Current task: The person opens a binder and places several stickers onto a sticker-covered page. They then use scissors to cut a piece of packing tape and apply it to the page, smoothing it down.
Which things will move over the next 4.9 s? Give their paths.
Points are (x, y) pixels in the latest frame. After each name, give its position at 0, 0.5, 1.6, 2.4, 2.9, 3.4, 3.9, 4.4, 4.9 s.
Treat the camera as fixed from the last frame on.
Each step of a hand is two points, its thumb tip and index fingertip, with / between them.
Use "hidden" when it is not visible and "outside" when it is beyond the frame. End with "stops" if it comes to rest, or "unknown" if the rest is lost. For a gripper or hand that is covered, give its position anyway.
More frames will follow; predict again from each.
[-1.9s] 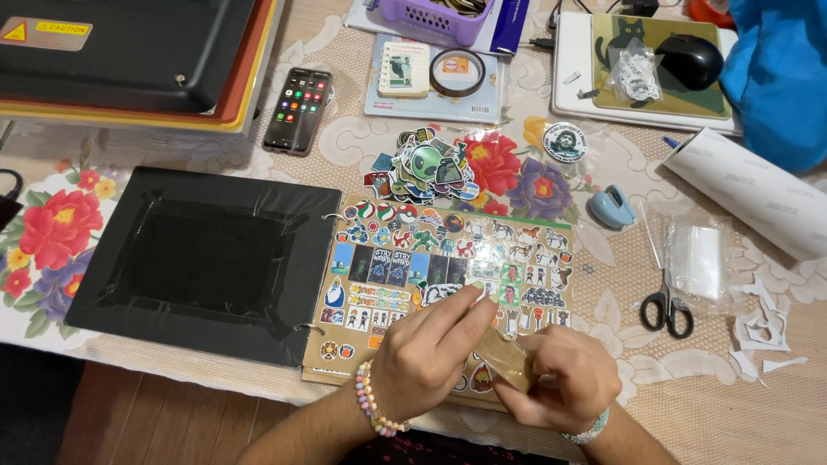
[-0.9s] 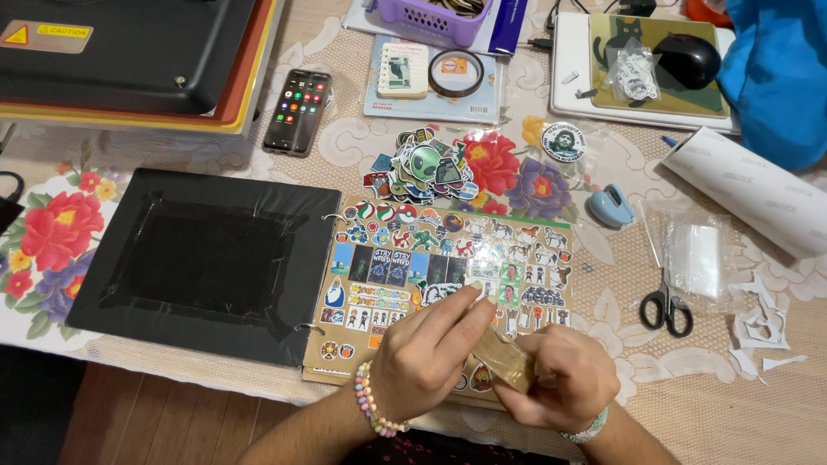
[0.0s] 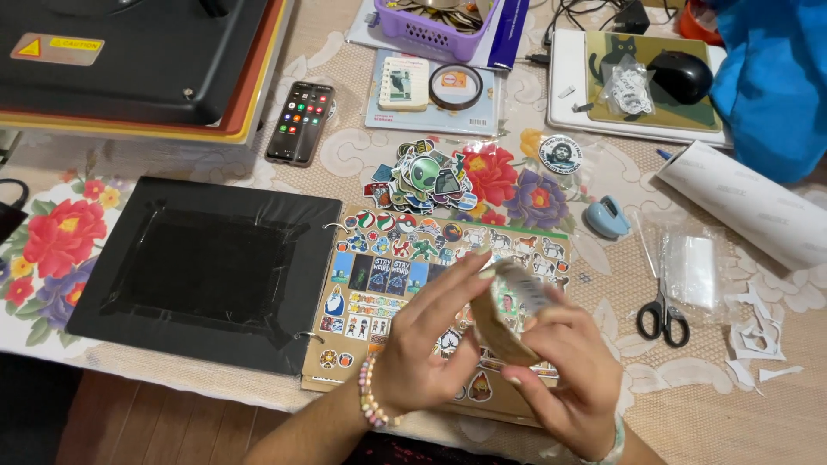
narrow brown tape roll: (512, 314) (549, 312) (550, 316) (539, 291) (543, 300) (587, 339) (626, 339) (599, 338) (603, 337)
black-handled scissors: (662, 304) (662, 304) (662, 304) (662, 304) (662, 304) (662, 304) (669, 313) (729, 374) (788, 399)
left hand: (478, 328)/(486, 283) (501, 344)/(497, 332) (491, 351)/(498, 340) (503, 286)/(501, 288) (554, 261)/(550, 270) (628, 293)/(629, 304) (629, 301)/(680, 320) (656, 297)/(661, 313) (644, 283)/(678, 293)
right hand: (509, 370)/(517, 344) (500, 357)/(519, 344) (498, 360)/(519, 351) (519, 335)/(523, 318) (527, 328)/(542, 339) (609, 328)/(621, 303) (666, 330)/(692, 291) (729, 405)/(710, 357) (745, 456)/(752, 392)

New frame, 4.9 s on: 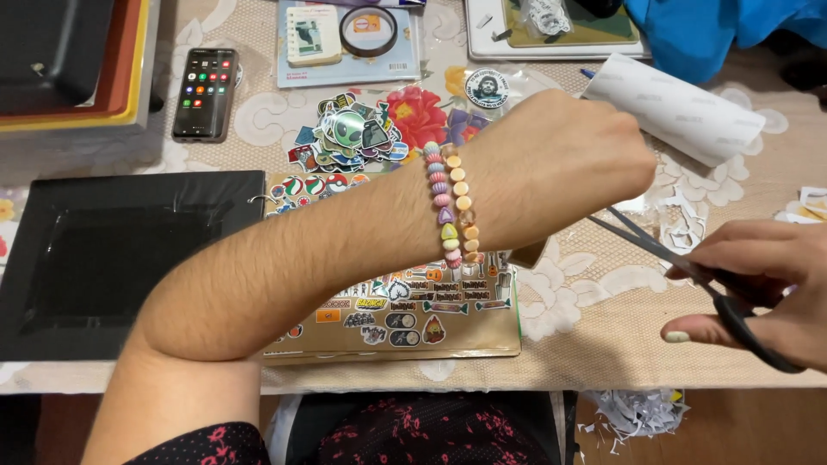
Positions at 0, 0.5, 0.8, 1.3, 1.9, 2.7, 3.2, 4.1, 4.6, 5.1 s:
narrow brown tape roll: (527, 253) (510, 254) (512, 250) (509, 247) (531, 254) (504, 236) (491, 246) (483, 219) (485, 213) (486, 199)
black-handled scissors: (698, 278) (694, 260) (694, 260) (716, 256) (715, 249) (671, 241) (643, 234) (676, 238) (658, 222) (653, 215)
left hand: (559, 193)/(587, 195) (586, 166)/(587, 191) (591, 162)/(595, 185) (590, 161)/(598, 180) (576, 188)/(596, 179) (564, 181)/(604, 166) (524, 187)/(590, 125) (521, 169)/(567, 53) (519, 155)/(578, 47) (511, 149)/(568, 48)
right hand: (666, 337)/(669, 279) (658, 322)/(659, 260) (656, 323)/(659, 264) (684, 320)/(694, 254) (676, 310)/(688, 254) (638, 289)/(668, 256) (625, 288)/(651, 252) (654, 298)/(672, 241) (626, 280)/(650, 234) (623, 275)/(648, 232)

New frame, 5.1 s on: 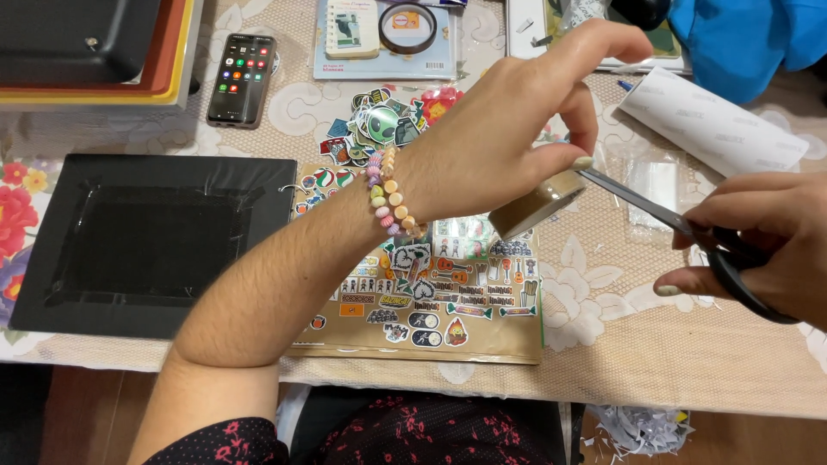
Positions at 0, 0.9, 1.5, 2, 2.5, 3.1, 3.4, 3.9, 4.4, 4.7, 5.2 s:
narrow brown tape roll: (536, 205) (510, 218) (533, 218) (532, 213) (531, 212) (539, 214) (538, 207) (569, 188) (574, 211) (558, 228) (567, 257)
black-handled scissors: (695, 234) (711, 206) (690, 236) (694, 234) (705, 223) (697, 236) (696, 235) (692, 229) (709, 210) (622, 255) (638, 256)
left hand: (565, 157)/(645, 59) (542, 159)/(627, 22) (565, 149)/(657, 15) (567, 152)/(646, 12) (547, 153)/(632, 14) (555, 150)/(644, 13) (560, 150)/(650, 12) (599, 232)/(633, 43) (538, 184)/(631, 111) (525, 198)/(609, 146) (516, 235)/(570, 126)
right hand: (660, 292)/(688, 251) (670, 271)/(707, 221) (657, 291)/(690, 253) (663, 287)/(698, 253) (669, 276)/(708, 234) (664, 290)/(694, 250) (665, 288)/(696, 247) (661, 281)/(698, 249) (652, 263)/(685, 234) (615, 281)/(627, 238) (551, 318)/(550, 310)

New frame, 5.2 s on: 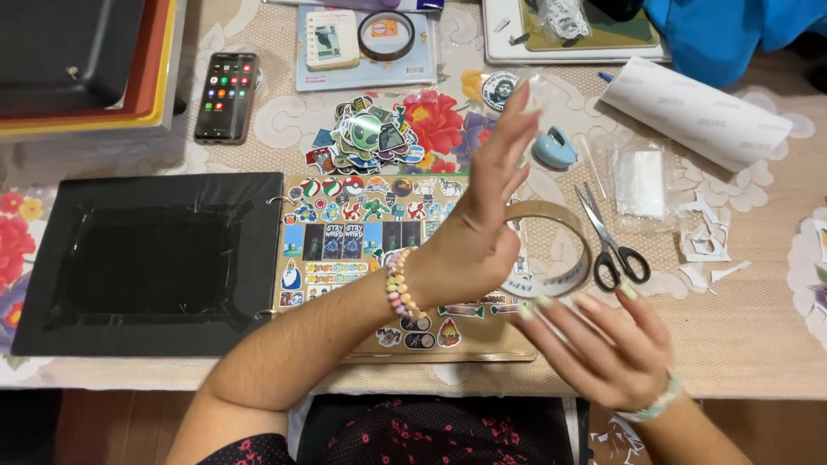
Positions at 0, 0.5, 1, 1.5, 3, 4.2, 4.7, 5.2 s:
narrow brown tape roll: (543, 249) (563, 216) (558, 209) stops
purple plastic basket with supplies: (368, 3) (368, 3) (368, 3) (368, 3) (368, 3) outside (447, 36) (444, 46)
left hand: (494, 231)/(532, 120) (477, 218)/(411, 93) (493, 232)/(457, 113) (484, 242)/(446, 129) (354, 236)/(323, 158) (264, 187)/(221, 161) stops
right hand: (536, 311)/(534, 304) (543, 251)/(547, 237) (536, 250)/(543, 213) (542, 217)/(561, 194) (419, 133)/(426, 131) outside (515, 62)/(528, 31) (533, 76)/(536, 83)

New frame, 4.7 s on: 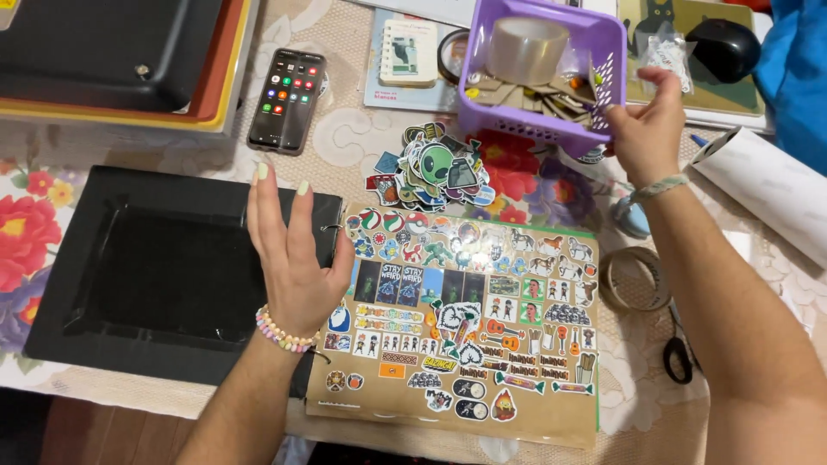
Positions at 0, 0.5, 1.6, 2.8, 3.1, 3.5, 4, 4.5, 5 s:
left hand: (337, 221)/(306, 191) (337, 222)/(302, 192) (343, 284)/(298, 177) (322, 268)/(288, 162) (325, 271)/(288, 162) (329, 288)/(301, 168) (410, 376)/(442, 232) (404, 345)/(418, 213) (397, 325)/(402, 205)
right hand: (611, 111)/(635, 81) (628, 129)/(630, 136) (596, 141)/(615, 146) (620, 137)/(635, 144) (615, 141)/(626, 149) (607, 139)/(617, 149) (511, 288)/(494, 265) (639, 132)/(642, 132) (618, 116)/(624, 115)

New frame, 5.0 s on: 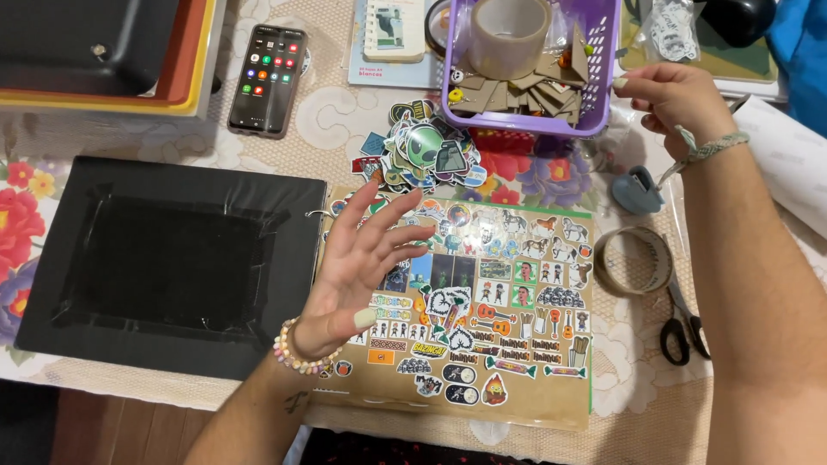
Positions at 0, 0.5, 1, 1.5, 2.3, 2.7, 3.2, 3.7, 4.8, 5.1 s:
narrow brown tape roll: (633, 262) (633, 262) (633, 262) (633, 262) (633, 262) (633, 262) (638, 265) (659, 286) (554, 380) (554, 389)
left hand: (366, 316)/(376, 189) (362, 329)/(383, 196) (379, 348)/(413, 217) (368, 320)/(379, 187) (360, 305)/(371, 182) (357, 308)/(367, 183) (378, 299)/(390, 203) (407, 362)/(426, 302) (490, 372)/(498, 322) (493, 382)/(505, 329)
right hand: (617, 88)/(623, 86) (618, 85)/(648, 61) (471, 261)/(464, 245) (599, 91)/(605, 93) (616, 60)/(626, 68) (616, 60)/(629, 56) (618, 307)/(623, 281) (635, 324)/(642, 310) (572, 424)/(577, 346) (570, 416)/(571, 373)

